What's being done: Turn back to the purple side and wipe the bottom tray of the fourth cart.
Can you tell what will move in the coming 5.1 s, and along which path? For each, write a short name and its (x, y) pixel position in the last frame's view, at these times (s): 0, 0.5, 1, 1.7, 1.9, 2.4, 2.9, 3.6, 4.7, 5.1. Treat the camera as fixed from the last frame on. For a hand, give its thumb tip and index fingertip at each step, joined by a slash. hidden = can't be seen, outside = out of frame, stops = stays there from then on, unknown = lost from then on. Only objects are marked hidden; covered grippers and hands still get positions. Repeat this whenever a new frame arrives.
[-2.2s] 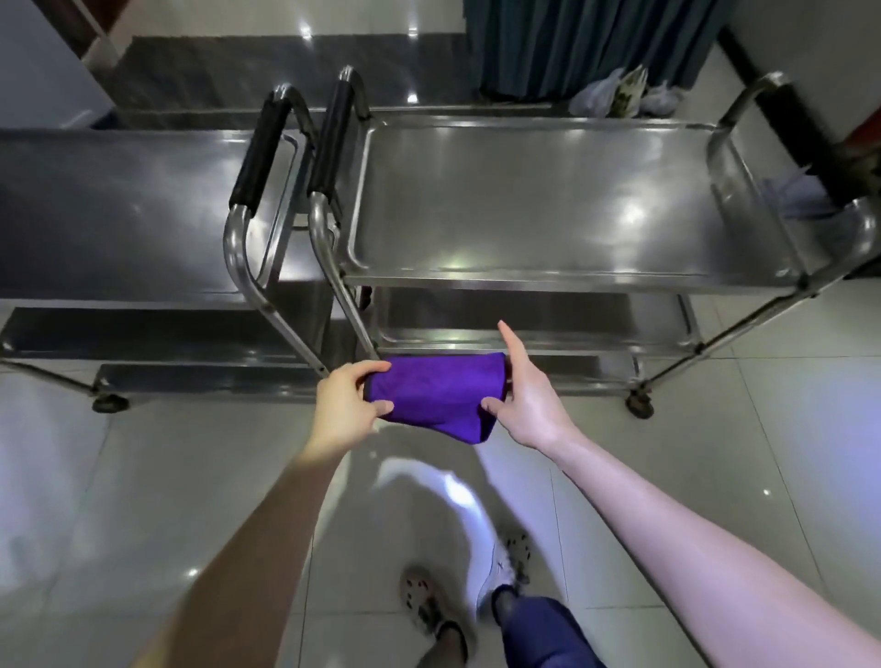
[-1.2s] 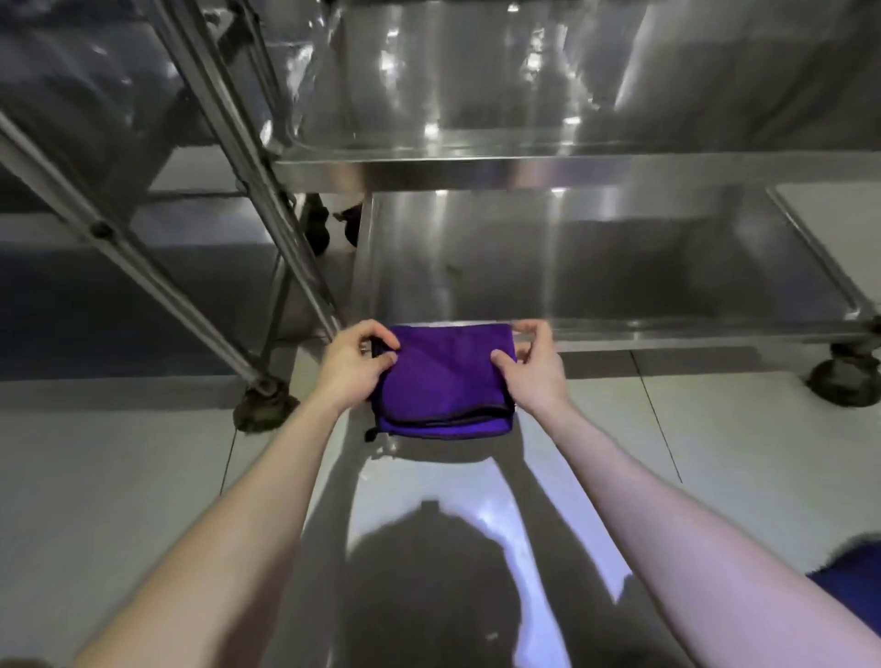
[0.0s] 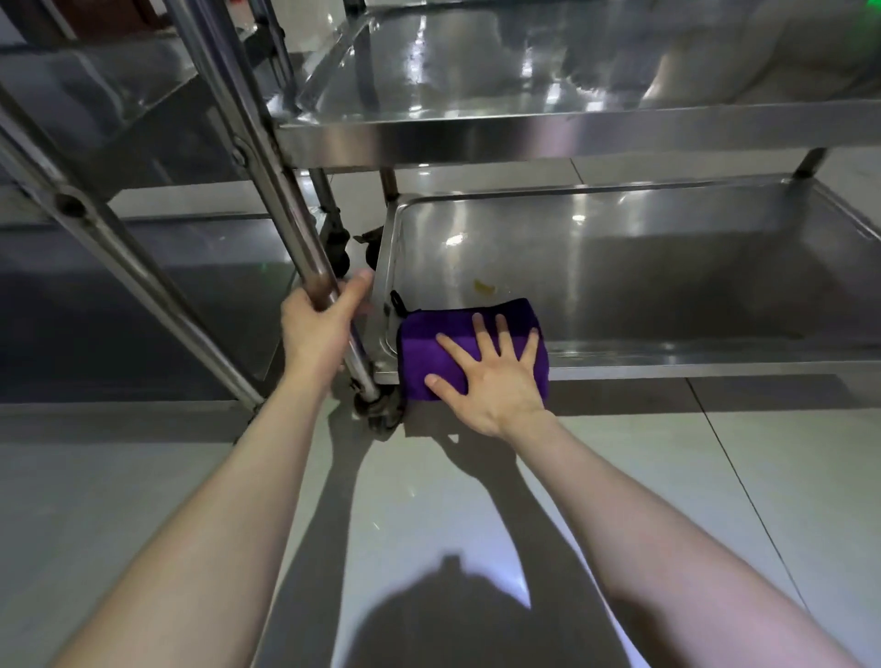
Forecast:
purple cloth: (468, 350) (447, 321) (427, 266) (522, 311) (486, 271) (421, 303) (561, 339) (546, 313) (685, 344) (709, 327)
left hand: (362, 271)/(352, 290) (345, 288)/(347, 314) (346, 293)/(345, 322) (338, 297)/(326, 310) (336, 303)/(337, 329) (341, 303)/(339, 327) (340, 308)/(298, 326) (472, 330)/(433, 302) (498, 321)/(455, 300) (599, 329)/(555, 297)
right hand: (434, 373)/(443, 331) (404, 333)/(417, 299) (387, 275)/(402, 252) (477, 320)/(493, 289) (444, 279)/(461, 253) (384, 320)/(387, 289) (533, 364)/(528, 329) (512, 325)/(508, 293) (649, 358)/(643, 324) (673, 338)/(672, 302)

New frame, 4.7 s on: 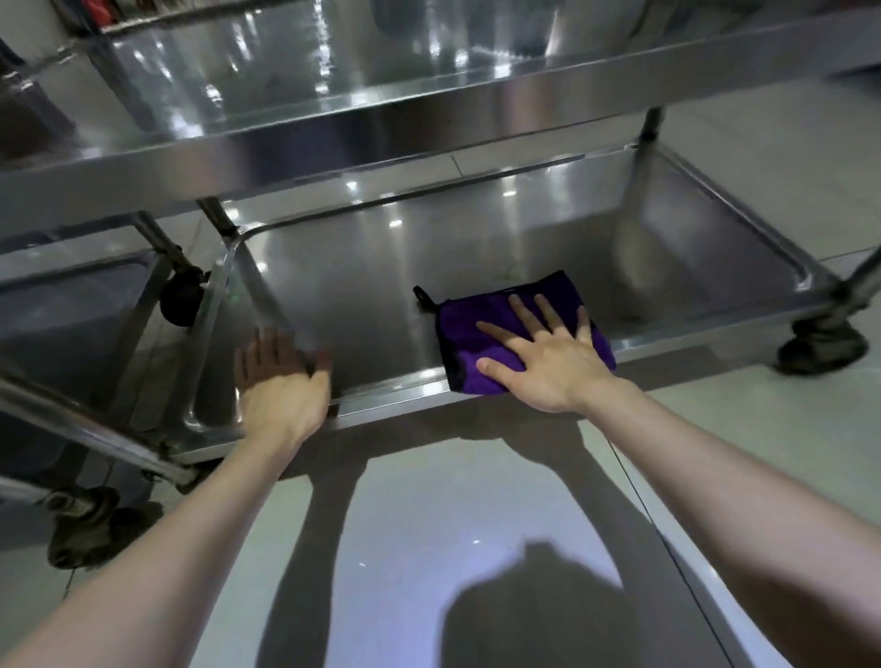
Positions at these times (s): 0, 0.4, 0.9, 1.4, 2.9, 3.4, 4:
purple cloth: (520, 333) (549, 309) (482, 240) (505, 328) (792, 339) (758, 282) (641, 274)
left hand: (323, 346)/(287, 329) (432, 334)/(396, 305) (435, 332)/(400, 299) (432, 347)/(396, 314) (584, 361)/(545, 325) (598, 342)/(550, 306) (588, 335)/(550, 298)
right hand: (482, 356)/(483, 318) (512, 328)/(515, 289) (440, 255)/(448, 227) (465, 358)/(464, 313) (729, 332)/(748, 298) (712, 281)/(716, 251) (611, 287)/(599, 261)

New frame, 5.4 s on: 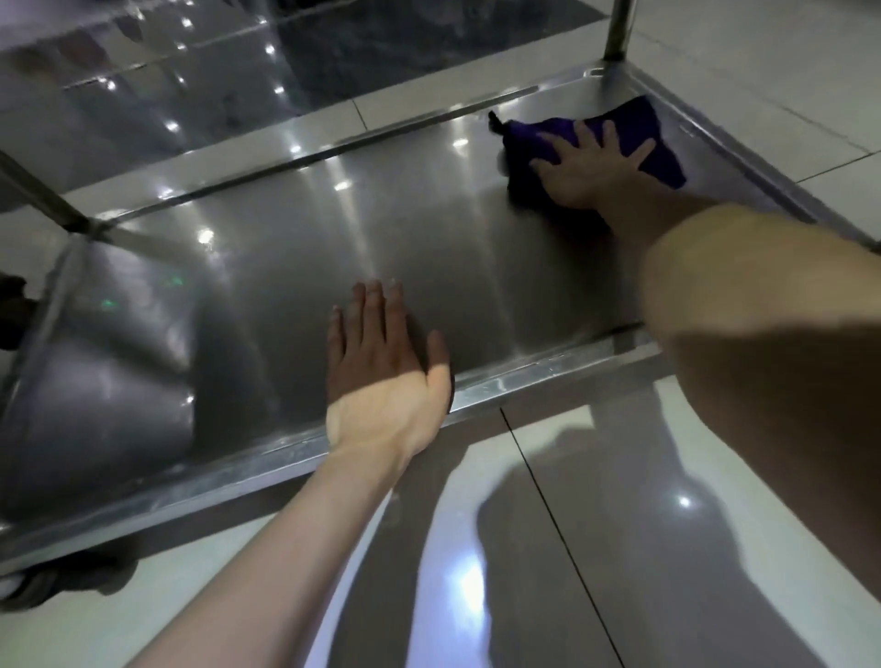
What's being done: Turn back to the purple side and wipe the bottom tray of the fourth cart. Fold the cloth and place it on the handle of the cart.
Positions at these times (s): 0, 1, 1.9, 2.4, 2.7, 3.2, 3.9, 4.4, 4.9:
purple cloth: (589, 158) (440, 306) (349, 288) (363, 320) (294, 334) (184, 291) (111, 330) (320, 331) (192, 394)
left hand: (430, 331)/(390, 278) (208, 377)/(174, 336) (222, 330)/(191, 304) outside outside outside outside outside outside
right hand: (534, 168)/(548, 136) (400, 346)/(381, 297) (318, 318)/(303, 289) (321, 358)/(315, 324) (242, 377)/(237, 336) (126, 326)/(131, 288) (46, 373)/(49, 332) (282, 378)/(280, 329) (200, 403)/(184, 368)

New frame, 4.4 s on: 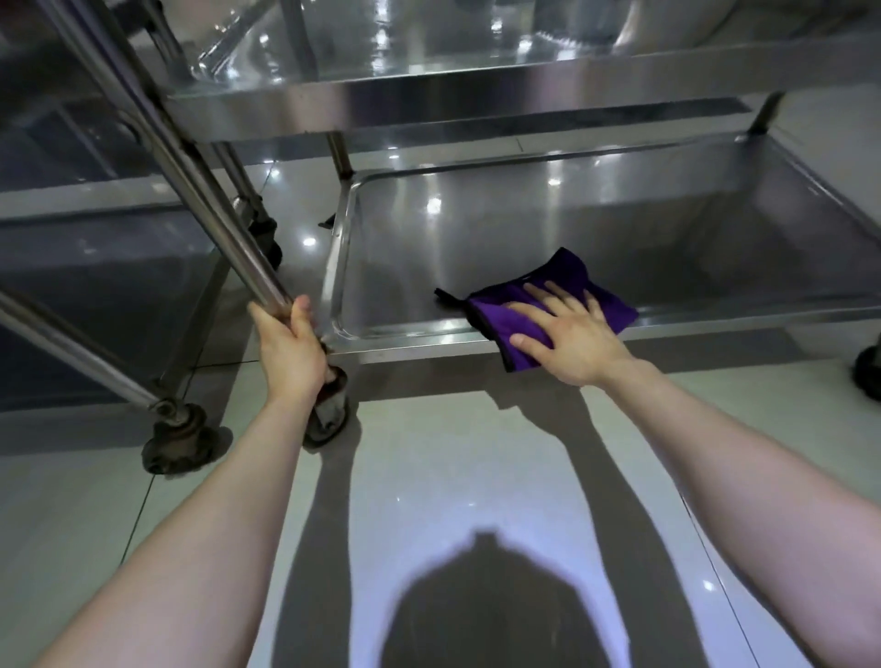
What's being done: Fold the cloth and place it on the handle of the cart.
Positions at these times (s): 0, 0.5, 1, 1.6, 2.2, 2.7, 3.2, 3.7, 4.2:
purple cloth: (548, 309) (507, 323) (525, 323) hidden hidden hidden hidden hidden hidden
left hand: (298, 297)/(274, 297) (333, 347)/(334, 362) (493, 330)/(491, 328) unknown
right hand: (515, 335)/(510, 301) (508, 330)/(510, 305) (528, 309)/(545, 304) unknown

